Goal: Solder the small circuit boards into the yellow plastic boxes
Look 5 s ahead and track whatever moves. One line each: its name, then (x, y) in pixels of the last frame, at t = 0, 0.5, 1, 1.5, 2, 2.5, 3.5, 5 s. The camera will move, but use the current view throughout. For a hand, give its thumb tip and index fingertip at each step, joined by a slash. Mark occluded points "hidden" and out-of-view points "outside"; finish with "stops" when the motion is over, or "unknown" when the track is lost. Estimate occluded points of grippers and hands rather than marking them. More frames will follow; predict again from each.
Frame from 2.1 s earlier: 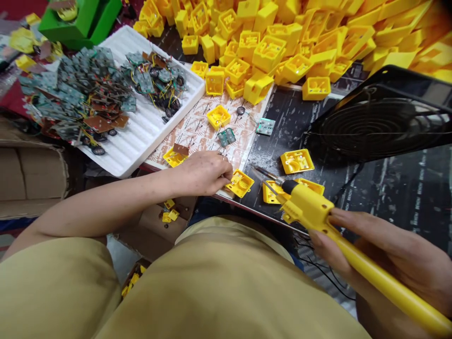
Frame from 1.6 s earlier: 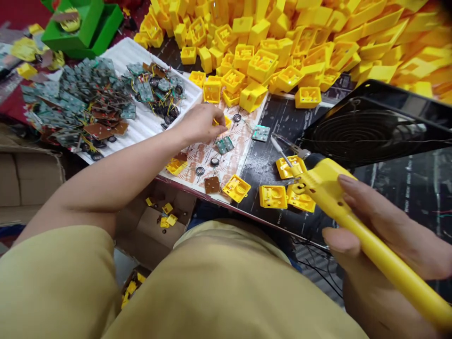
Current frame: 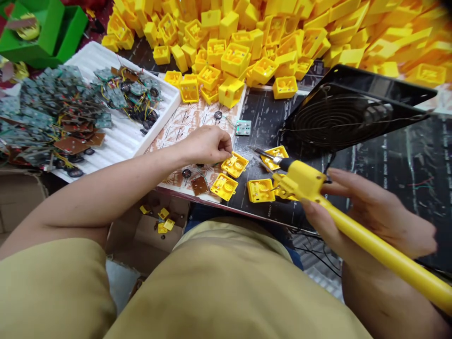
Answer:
yellow soldering gun: (273, 166) (288, 186) (282, 189) (272, 188) (290, 185) (316, 173) (250, 165) (208, 160)
yellow plastic box: (224, 187) (224, 187) (224, 187) (224, 187) (224, 187) (224, 187) (229, 168) (239, 164)
yellow plastic box: (234, 165) (234, 165) (233, 165) (235, 165) (234, 165) (241, 144) stops
yellow plastic box: (162, 173) (162, 173) (162, 173) (162, 173) (162, 173) (162, 173) (198, 191) (186, 189)
left hand: (224, 157)/(226, 158) (226, 156)/(226, 157) (224, 157)/(226, 158) (225, 155)/(227, 158) (223, 155)/(227, 158) (209, 131)/(216, 133) (189, 191)/(198, 186) (182, 180)/(183, 182)

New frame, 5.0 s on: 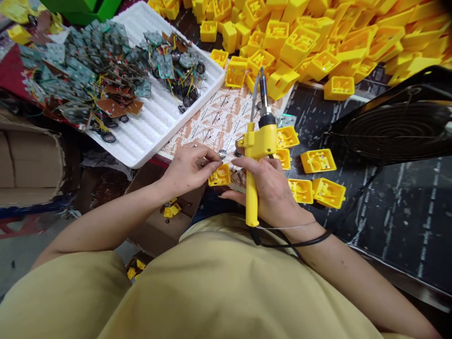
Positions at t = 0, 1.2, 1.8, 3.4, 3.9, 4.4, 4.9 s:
yellow soldering gun: (258, 146) (286, 202) (270, 199) hidden (434, 189) (372, 177) (335, 175)
yellow plastic box: (282, 158) (282, 158) (282, 158) (282, 158) (296, 156) hidden hidden
yellow plastic box: (287, 137) (287, 137) (287, 137) (287, 137) (297, 133) hidden hidden
yellow plastic box: (219, 174) (228, 175) (229, 175) (246, 117) (249, 131) hidden hidden
small brown circuit board: (255, 171) (255, 171) (255, 171) (255, 171) (266, 148) hidden hidden
small round speaker: (260, 104) (260, 104) (260, 104) (260, 104) (260, 104) (260, 104) (275, 123)
left hand: (219, 163)/(217, 166) (216, 166)/(217, 168) (217, 166)/(217, 170) (242, 161)/(254, 143) (253, 132)/(235, 138) (245, 132)/(249, 128) (253, 154)/(262, 166)
right hand: (220, 191)/(228, 163) (287, 217)/(290, 202) (276, 219)/(281, 218) unknown

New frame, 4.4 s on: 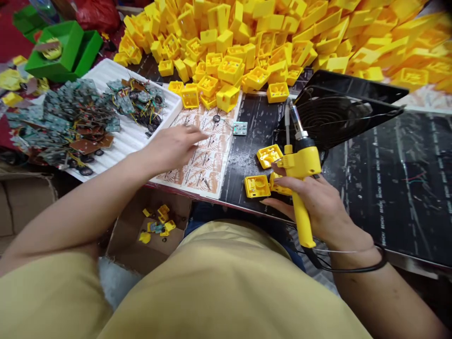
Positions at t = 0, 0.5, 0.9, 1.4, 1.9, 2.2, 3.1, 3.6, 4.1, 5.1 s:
yellow soldering gun: (300, 166) (275, 169) (254, 166) (259, 163) (274, 164) (251, 165) (268, 187) (281, 203) (290, 202) (297, 196)
yellow plastic box: (257, 186) (256, 186) (237, 184) stops
small green circuit board: (239, 128) (239, 128) (239, 128) (218, 148) (198, 168) hidden hidden hidden hidden hidden
small round speaker: (216, 119) (224, 134) (215, 157) stops
left hand: (200, 146)/(206, 141) (214, 163)/(226, 171) (193, 162)/(190, 157) (209, 165)/(210, 169) (206, 164)/(206, 167) (205, 164)/(205, 168) (226, 172)/(226, 176) (227, 171)/(226, 176) stops
right hand: (267, 197)/(274, 182) (262, 195)/(259, 187) (238, 192)/(234, 180) (239, 192)/(235, 174) (249, 192)/(250, 178) (234, 191)/(232, 178) unknown

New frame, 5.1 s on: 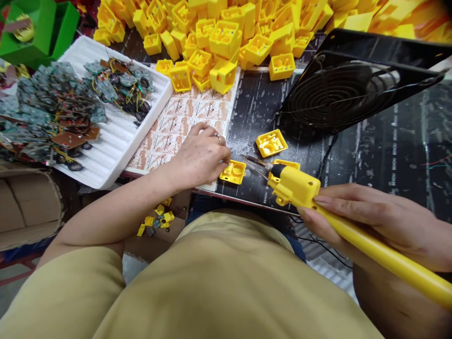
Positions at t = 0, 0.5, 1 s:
yellow soldering gun: (298, 188) (298, 196) (299, 203)
left hand: (225, 162)/(221, 166) (200, 139)/(195, 151) (218, 170)/(218, 174)

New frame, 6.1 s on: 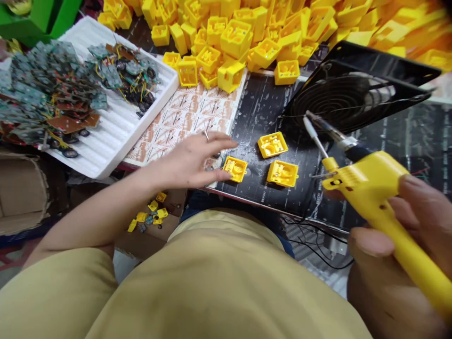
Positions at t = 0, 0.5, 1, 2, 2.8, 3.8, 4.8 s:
yellow soldering gun: hidden (303, 145) (292, 128) (270, 141) (302, 154) (252, 155) (285, 159)
yellow plastic box: (234, 169) (122, 228) hidden hidden hidden hidden hidden
yellow plastic box: (282, 173) (282, 173) (270, 173) (250, 173) (247, 176) (237, 177) (258, 168)
yellow plastic box: (272, 144) (272, 144) (272, 144) hidden (279, 178) hidden hidden
yellow plastic box: hidden hidden hidden (207, 156) (225, 168) (237, 165) (237, 165)
yellow plastic box: hidden hidden hidden (215, 131) (215, 131) (193, 166) (216, 165)
yellow plastic box: hidden hidden (228, 87) (231, 113) stops

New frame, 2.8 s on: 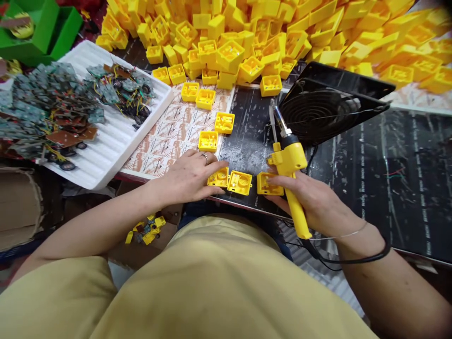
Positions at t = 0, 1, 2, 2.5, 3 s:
yellow soldering gun: (288, 161) (243, 163) (273, 166) (289, 167) (298, 160)
yellow plastic box: (240, 183) (230, 184) (247, 176) stops
yellow plastic box: (218, 176) (229, 173) stops
yellow plastic box: (208, 141) (188, 175) (210, 173) stops
left hand: (220, 188)/(223, 164) (197, 186)/(206, 158) (142, 94)/(139, 85) unknown
right hand: (270, 194)/(265, 182) (232, 197)/(230, 181) unknown

